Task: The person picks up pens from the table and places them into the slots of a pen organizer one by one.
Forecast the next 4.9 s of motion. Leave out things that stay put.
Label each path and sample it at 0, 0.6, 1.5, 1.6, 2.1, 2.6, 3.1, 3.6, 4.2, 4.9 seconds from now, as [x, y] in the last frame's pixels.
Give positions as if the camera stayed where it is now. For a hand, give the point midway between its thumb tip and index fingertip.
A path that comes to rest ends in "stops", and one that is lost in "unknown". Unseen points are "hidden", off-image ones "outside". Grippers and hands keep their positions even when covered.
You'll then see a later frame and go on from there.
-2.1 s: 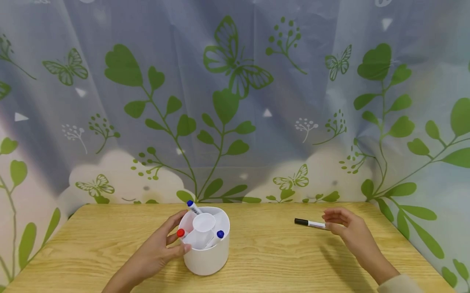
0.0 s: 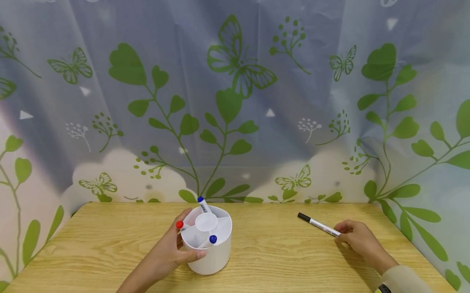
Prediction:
white marker with black cap: [322, 227] [322, 227] [320, 222] [320, 222] [316, 220] [310, 222] [301, 222] [289, 218] [265, 212] [239, 217]
right hand: [329, 229] [328, 232] [327, 221] [326, 220] [318, 213] [312, 207] [304, 200] [294, 198] [277, 192] [253, 195]

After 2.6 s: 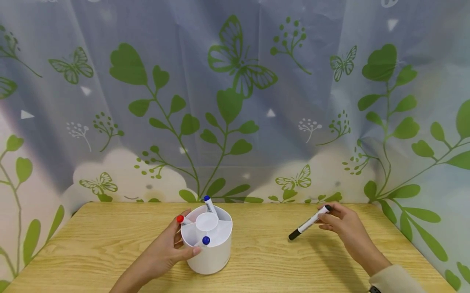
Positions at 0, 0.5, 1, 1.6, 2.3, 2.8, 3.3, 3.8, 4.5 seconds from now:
white marker with black cap: [310, 222] [301, 222] [289, 218] [265, 212] [239, 216] [231, 223] [229, 227] [227, 231] [223, 235]
right hand: [312, 207] [304, 200] [294, 198] [277, 192] [253, 195] [245, 201] [238, 207] [234, 214] [228, 221]

